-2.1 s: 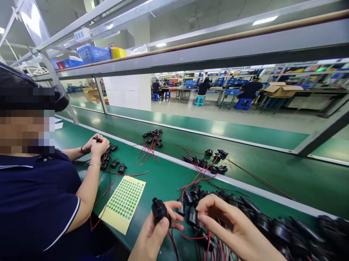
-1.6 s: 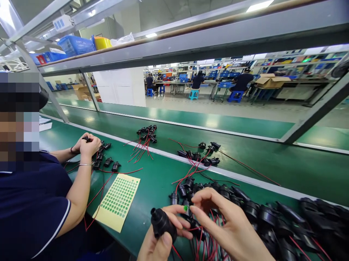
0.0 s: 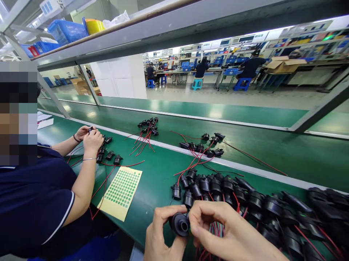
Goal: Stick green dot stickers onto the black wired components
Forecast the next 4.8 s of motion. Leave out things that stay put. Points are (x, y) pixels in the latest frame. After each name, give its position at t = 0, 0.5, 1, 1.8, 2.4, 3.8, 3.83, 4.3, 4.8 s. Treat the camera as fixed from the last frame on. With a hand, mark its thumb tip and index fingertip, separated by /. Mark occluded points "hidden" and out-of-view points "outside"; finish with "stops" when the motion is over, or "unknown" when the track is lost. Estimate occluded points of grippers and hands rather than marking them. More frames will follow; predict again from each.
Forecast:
black wired component: (181, 223) (180, 223) (180, 224) (179, 225) (180, 224) (190, 237) (190, 237) (239, 193) hidden
green dot sticker: hidden hidden hidden hidden (186, 229) (195, 243) (196, 243) hidden hidden
left hand: (186, 225)/(182, 215) (186, 224)/(180, 215) (182, 229)/(178, 215) (184, 228)/(176, 217) (196, 238)/(187, 218) (204, 257)/(187, 225) (195, 241)/(181, 214) (104, 150)/(113, 147) (111, 210)/(109, 222)
right hand: (191, 229)/(197, 239) (191, 227)/(196, 238) (196, 226)/(197, 239) (188, 229)/(192, 224) (197, 222)/(187, 232) (183, 258)/(174, 233) (186, 251)/(178, 230) (221, 184)/(250, 196) (188, 191)/(184, 187)

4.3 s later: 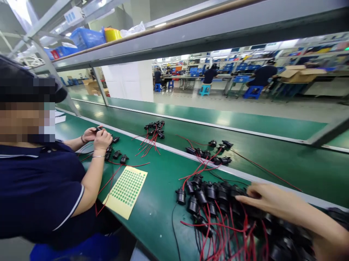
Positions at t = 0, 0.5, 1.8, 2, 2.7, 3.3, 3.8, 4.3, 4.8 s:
yellow sheet of green dot stickers: (127, 191) (127, 191) (130, 212) (131, 212) (128, 197) stops
black wired component: (221, 149) (221, 149) (221, 149) (221, 149) (221, 149) (222, 142) (177, 198) (170, 212) (168, 220)
left hand: (116, 148)/(124, 146) (117, 207)/(113, 219) (133, 224)/(134, 219) (134, 224)/(134, 217) (105, 141)/(112, 139) (119, 130)/(122, 128) (169, 201)/(174, 179) (158, 203)/(162, 189) (184, 234)/(174, 216)
right hand: (229, 193)/(259, 207) (194, 196)/(190, 192) (143, 221)/(145, 228) (144, 217)/(142, 221) (163, 184)/(162, 180) (216, 129)/(218, 126) (206, 196)/(208, 163) (193, 201)/(185, 177) (190, 198)/(186, 184)

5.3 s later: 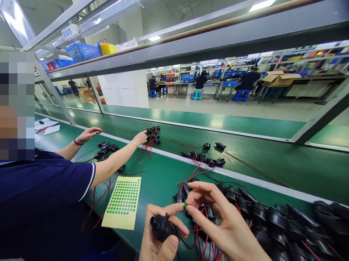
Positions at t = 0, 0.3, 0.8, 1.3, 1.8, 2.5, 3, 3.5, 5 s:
black wired component: (163, 228) (169, 232) (175, 233) (176, 235) (176, 238) (175, 237) (176, 233) (170, 237) (227, 192)
green dot sticker: (184, 207) (185, 215) (186, 234) hidden hidden hidden hidden (174, 239) hidden
left hand: (173, 237)/(170, 222) (183, 239)/(171, 223) (178, 232)/(178, 227) (179, 236)/(179, 228) (181, 233)/(180, 227) (178, 232)/(178, 228) (182, 238)/(178, 229) (182, 236)/(175, 231) (107, 136)/(112, 138)
right hand: (188, 202)/(186, 188) (190, 202)/(189, 190) (181, 227)/(178, 207) (183, 227)/(177, 211) (188, 232)/(178, 212) (183, 235)/(175, 210) (185, 236)/(176, 207) (173, 234)/(170, 210) (223, 186)/(222, 176)

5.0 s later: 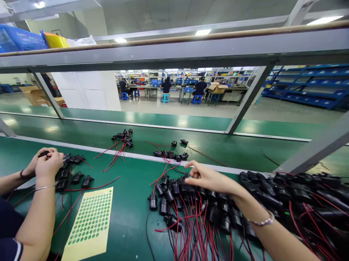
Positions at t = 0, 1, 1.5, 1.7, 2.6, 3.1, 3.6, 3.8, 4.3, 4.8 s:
black wired component: (184, 142) (184, 142) (184, 142) (184, 142) (180, 142) (159, 122) (134, 161) (130, 159) (116, 213) (106, 238)
black wired component: (174, 144) (174, 144) (174, 144) (174, 144) (174, 143) (152, 125) (127, 162) (124, 179) stops
bunch of black wired components: (171, 155) (171, 155) (170, 155) (167, 153) (140, 156) (136, 160) stops
green dot sticker: hidden hidden hidden hidden hidden hidden hidden hidden (135, 190) (144, 210)
left hand: (60, 149)/(69, 150) (174, 193)/(165, 179) (159, 164)/(156, 160) (164, 157)/(160, 155) (136, 163)/(137, 161) (127, 177)/(130, 173) (55, 172)/(81, 167) (81, 196)/(98, 193) (115, 212)/(126, 200) (118, 231)/(124, 232)
right hand: (186, 179)/(185, 170) (184, 194)/(177, 178) (179, 156)/(179, 153) (171, 155)/(172, 154) (175, 140)/(178, 138) (157, 119)/(159, 117) (128, 165)/(130, 159) (127, 162)/(129, 156) (139, 218)/(134, 190) (141, 207)/(151, 215)

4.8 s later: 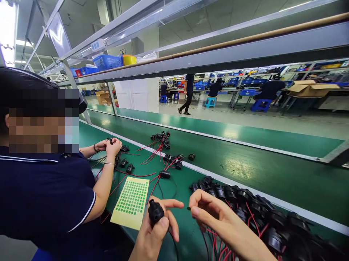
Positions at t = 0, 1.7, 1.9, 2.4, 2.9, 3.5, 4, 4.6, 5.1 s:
black wired component: (156, 214) (166, 218) (167, 219) (169, 221) (167, 222) (169, 222) (164, 219) (165, 217) (167, 226)
green dot sticker: (189, 208) (177, 223) hidden hidden hidden hidden (171, 222) (171, 226) (171, 229)
left hand: (165, 213)/(167, 219) (170, 229)/(169, 210) (172, 228)/(170, 210) (172, 232)/(170, 212) (174, 232)/(171, 213) (171, 232)/(171, 214) (168, 227)/(166, 210) (169, 230)/(169, 211) (175, 247)/(175, 221)
right hand: (188, 204)/(193, 216) (175, 219)/(181, 229) (177, 218)/(181, 228) (178, 219)/(181, 229) (178, 221)/(179, 229) (178, 225)/(181, 227) (172, 226)/(170, 212) (167, 225)/(169, 216) (170, 224)/(174, 226)

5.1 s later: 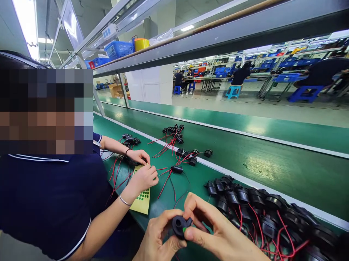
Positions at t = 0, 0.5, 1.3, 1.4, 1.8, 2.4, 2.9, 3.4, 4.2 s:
yellow sheet of green dot stickers: (142, 196) (142, 196) (142, 196) (142, 196) (132, 201) (133, 207) (136, 205) (138, 209) (137, 194)
black wired component: (181, 226) (195, 236) (215, 189) hidden hidden hidden hidden hidden hidden
green dot sticker: (184, 230) (201, 240) hidden hidden hidden hidden hidden hidden hidden
left hand: (188, 247)/(188, 219) (172, 209)/(171, 189) (137, 188)/(139, 194) (132, 210)/(132, 223) (135, 210)/(134, 211) (137, 216)/(137, 207) (140, 216)/(140, 209) (140, 217)/(143, 210) (132, 206)/(125, 200)
right hand: (184, 226)/(187, 226) (202, 259)/(184, 223) (208, 181)/(212, 180) (187, 188)/(187, 187) (148, 214)/(144, 214) (148, 215)/(150, 220) (150, 216)/(150, 222) (151, 213)/(149, 218) (167, 171)/(167, 164)

